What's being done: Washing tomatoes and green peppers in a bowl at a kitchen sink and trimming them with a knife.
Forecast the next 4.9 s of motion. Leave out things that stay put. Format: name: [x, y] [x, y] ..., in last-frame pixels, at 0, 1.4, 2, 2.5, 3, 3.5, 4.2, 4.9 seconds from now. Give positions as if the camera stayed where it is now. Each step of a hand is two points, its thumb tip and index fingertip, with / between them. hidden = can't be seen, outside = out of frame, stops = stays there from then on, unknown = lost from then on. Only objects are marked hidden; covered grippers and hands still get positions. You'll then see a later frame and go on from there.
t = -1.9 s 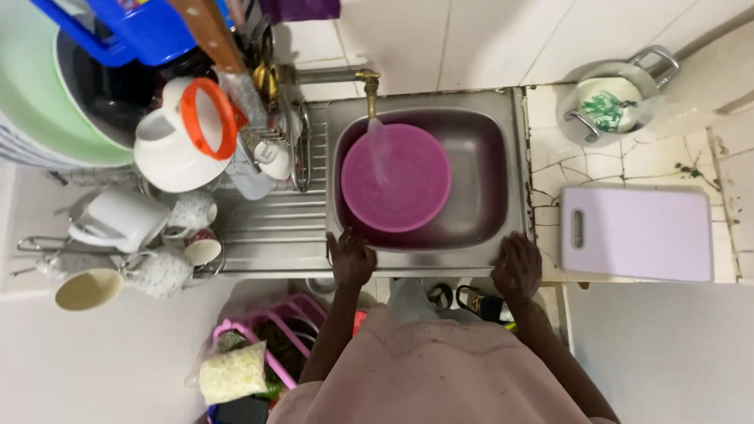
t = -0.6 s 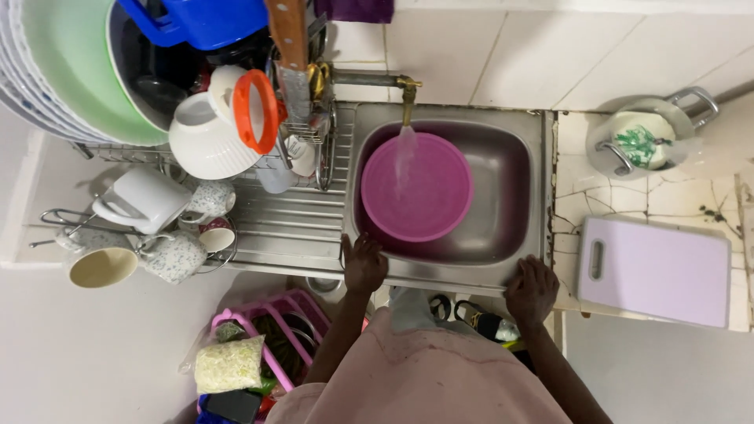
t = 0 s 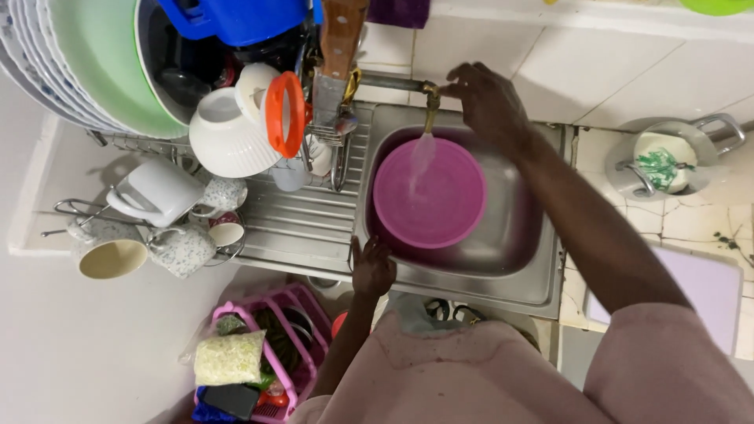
left hand: [386, 261]/[390, 252] [389, 260]/[393, 250] [388, 258]/[391, 249] [389, 253]/[394, 230] [392, 263]/[391, 250] [366, 391]/[371, 395] [273, 392]/[272, 398] [255, 406]/[259, 405]
right hand: [443, 122]/[438, 94] [421, 88]/[456, 98] [416, 54]/[424, 90] [449, 61]/[459, 68] [477, 199]/[476, 183] [438, 229]/[434, 225] [310, 356]/[312, 346] [248, 386]/[218, 354]

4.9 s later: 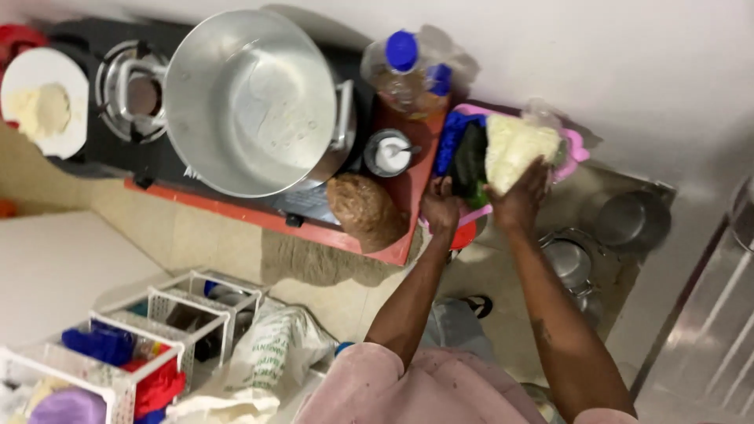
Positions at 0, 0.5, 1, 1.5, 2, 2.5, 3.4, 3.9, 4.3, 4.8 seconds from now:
black smartphone: [468, 159] [327, 298] [217, 184] [213, 203] [213, 203] [213, 203] [213, 203] [213, 203] hidden hidden
bag of shredded cabbage: [518, 153] [518, 167] [518, 167] [518, 167] [518, 167] [518, 167] [512, 158] [485, 190] [441, 191] [441, 191]
red tomato: hidden [445, 189] [445, 189] [445, 189] [445, 189] [442, 200] [436, 223] [411, 240] [428, 225] [422, 230]
red tomato: [443, 211] [443, 211] [443, 211] [443, 211] [443, 211] [445, 188] [433, 252] [409, 270] [425, 257] [422, 263]
left hand: [448, 181]/[445, 182] [299, 305]/[306, 305] [221, 213]/[218, 215] [254, 246]/[266, 256] [435, 262]/[437, 256] [455, 208]/[448, 194] [446, 224]/[444, 221] [423, 243]/[415, 230] [442, 227]/[427, 214] [441, 238]/[423, 214]
right hand: [485, 187]/[543, 156] [484, 261]/[505, 245] [502, 251]/[516, 237] [449, 209]/[459, 199] [463, 168]/[470, 173] [448, 192]/[443, 180] [479, 189]/[530, 159] [473, 201]/[522, 170] [462, 194]/[490, 174] [488, 174]/[527, 146]

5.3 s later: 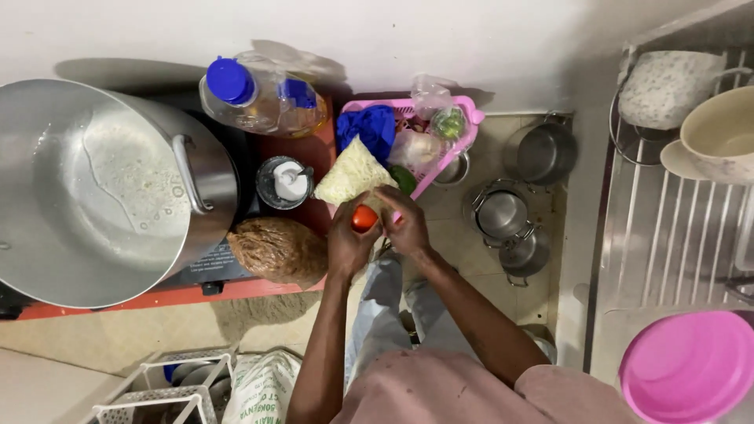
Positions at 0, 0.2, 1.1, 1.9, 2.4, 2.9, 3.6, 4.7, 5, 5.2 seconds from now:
bag of shredded cabbage: [353, 174] [359, 180] [362, 181] [359, 181] [376, 169] stops
red tomato: [364, 218] [367, 216] [407, 218] [413, 186] [397, 212] [410, 244] [356, 274] [532, 319] [651, 404] outside
red tomato: hidden hidden hidden hidden [394, 245] [403, 273] [359, 303] [478, 329] [571, 388] outside
dark green pepper: [403, 179] [403, 179] [403, 179] [403, 179] [403, 179] hidden hidden [710, 414] [739, 419] outside
green pepper: [448, 124] [448, 124] [448, 124] [450, 123] [494, 134] [432, 222] [376, 243] [527, 288] [629, 361] [690, 406]
clear plastic bag: [436, 104] [436, 104] [436, 104] [440, 103] [520, 109] [440, 178] [374, 204] [556, 239] [681, 324] [753, 377]
clear plastic cup with garlic: [416, 151] [416, 151] [422, 169] [421, 142] stops
left hand: [383, 225]/[368, 193] [383, 223]/[365, 187] [422, 229]/[406, 185] [429, 194]/[404, 171] [398, 204]/[401, 205] [400, 245]/[414, 233] [337, 277]/[358, 261] [477, 291]/[489, 283] [580, 352]/[580, 343] [654, 401]/[645, 379]
right hand: [383, 209]/[375, 191] [407, 194]/[401, 171] [432, 174]/[441, 166] [447, 138]/[458, 105] [490, 136]/[511, 122] [451, 208]/[438, 193] [403, 205]/[397, 165] [687, 397]/[678, 381] [674, 376]/[672, 382] [679, 418]/[671, 414]

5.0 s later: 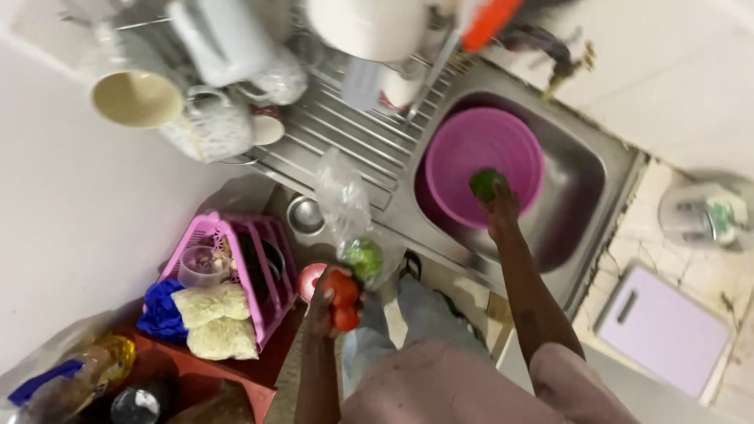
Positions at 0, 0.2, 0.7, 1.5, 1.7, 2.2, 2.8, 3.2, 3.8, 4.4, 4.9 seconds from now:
red tomato: [342, 289] [392, 266] [469, 232] [481, 166] stops
red tomato: [345, 317] [392, 298] [447, 268] [452, 231] [463, 211] [474, 202] [485, 192] [493, 185] stops
dark green pepper: [487, 185] [464, 162] stops
green pepper: [363, 257] [400, 238] [432, 211] [419, 192] [409, 199] [446, 227] [402, 219] [433, 211] [473, 200] stops
clear plastic bag: [349, 210] [389, 192] [424, 168] [407, 162] [398, 167] [473, 196] [448, 198] [464, 190] [402, 261] [320, 332] [325, 295]
left hand: [327, 292]/[348, 275] [384, 265]/[394, 247] [434, 230]/[434, 206] [445, 212]/[418, 191] [430, 215]/[408, 196] [454, 224]/[460, 200] [404, 211]/[396, 196] [426, 216]/[420, 191] [387, 256]/[383, 240] [302, 328]/[299, 313] [206, 255]/[180, 275]
right hand: [484, 184]/[499, 184] [476, 220]/[482, 219] [456, 240]/[460, 217] [440, 236]/[438, 217] [457, 214]/[456, 206] [483, 176]/[466, 176] [489, 185]/[488, 172] [485, 205]/[477, 188] [404, 281]/[394, 261] [327, 349]/[301, 340] [325, 291]/[315, 282]

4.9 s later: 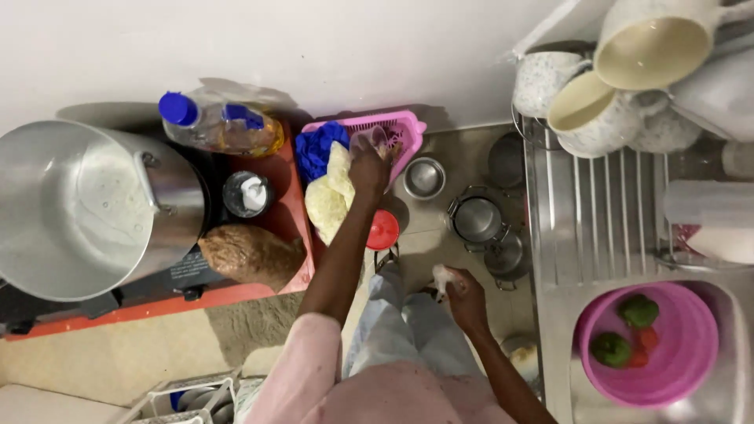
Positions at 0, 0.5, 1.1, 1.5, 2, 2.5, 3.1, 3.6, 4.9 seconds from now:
bag of shredded cabbage: [339, 168] [339, 168] [351, 173] [359, 171] stops
red tomato: hidden hidden hidden hidden [337, 130] [337, 130] [376, 166] [415, 200] hidden
clear plastic bag: [444, 280] [397, 148] [389, 148] [385, 149] [395, 136] [393, 141] [390, 147] stops
clear plastic cup with garlic: [370, 143] [378, 148] [376, 151] [383, 153] [392, 140] [391, 131] [386, 145] stops
blue cloth bag: [318, 148] [318, 148] [318, 148] [321, 142] [349, 165] [357, 180] [309, 211] [327, 136] [356, 153]
left hand: [392, 146]/[358, 135] [364, 153]/[355, 152] [351, 179]/[337, 165] [323, 150]/[319, 136] [372, 196]/[365, 189] [374, 213]/[366, 205] [304, 235]/[306, 233] [326, 162]/[323, 155] [566, 332]/[571, 319]
right hand: [448, 278]/[445, 261] [397, 166]/[405, 146] [358, 164]/[372, 155] [377, 183]/[375, 165] [391, 176]/[385, 163] [389, 153]/[383, 137] [329, 130]/[336, 118] [414, 184]/[410, 187] [600, 319]/[599, 325]

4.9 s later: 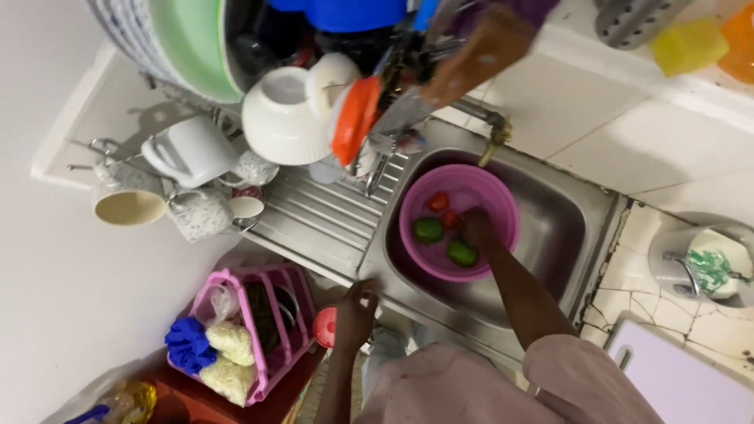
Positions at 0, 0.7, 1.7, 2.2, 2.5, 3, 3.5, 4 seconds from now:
red tomato: hidden [471, 236] [466, 222] [462, 212] [464, 215] [471, 214] [480, 211] [480, 211]
dark green pepper: [428, 230] [428, 230] [432, 243] [452, 248] [463, 250] [461, 248] stops
left hand: [372, 294]/[373, 280] [454, 244]/[453, 240] [471, 224]/[462, 214] [454, 218]/[449, 218] [447, 219]/[438, 217] [462, 234]/[454, 216] [460, 250]/[456, 227] [453, 232]/[447, 223]
right hand: [455, 226]/[463, 228] [474, 223]/[471, 228] [470, 233]/[472, 238] [480, 219]/[471, 219] [488, 223]/[484, 220] [460, 240]/[471, 233] [476, 236]/[473, 240] [470, 243]/[470, 245]

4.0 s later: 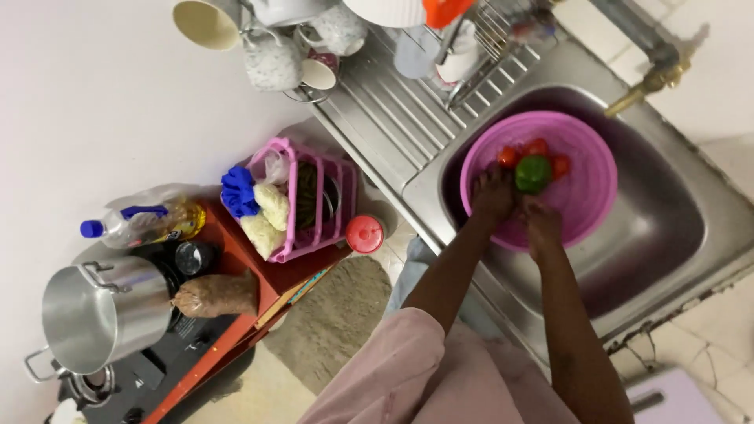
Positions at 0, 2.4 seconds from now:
dark green pepper: [514, 200] [479, 212]
left hand: [514, 184]/[513, 173] [501, 191]/[488, 200]
right hand: [529, 203]/[527, 206] [548, 199]/[542, 195]

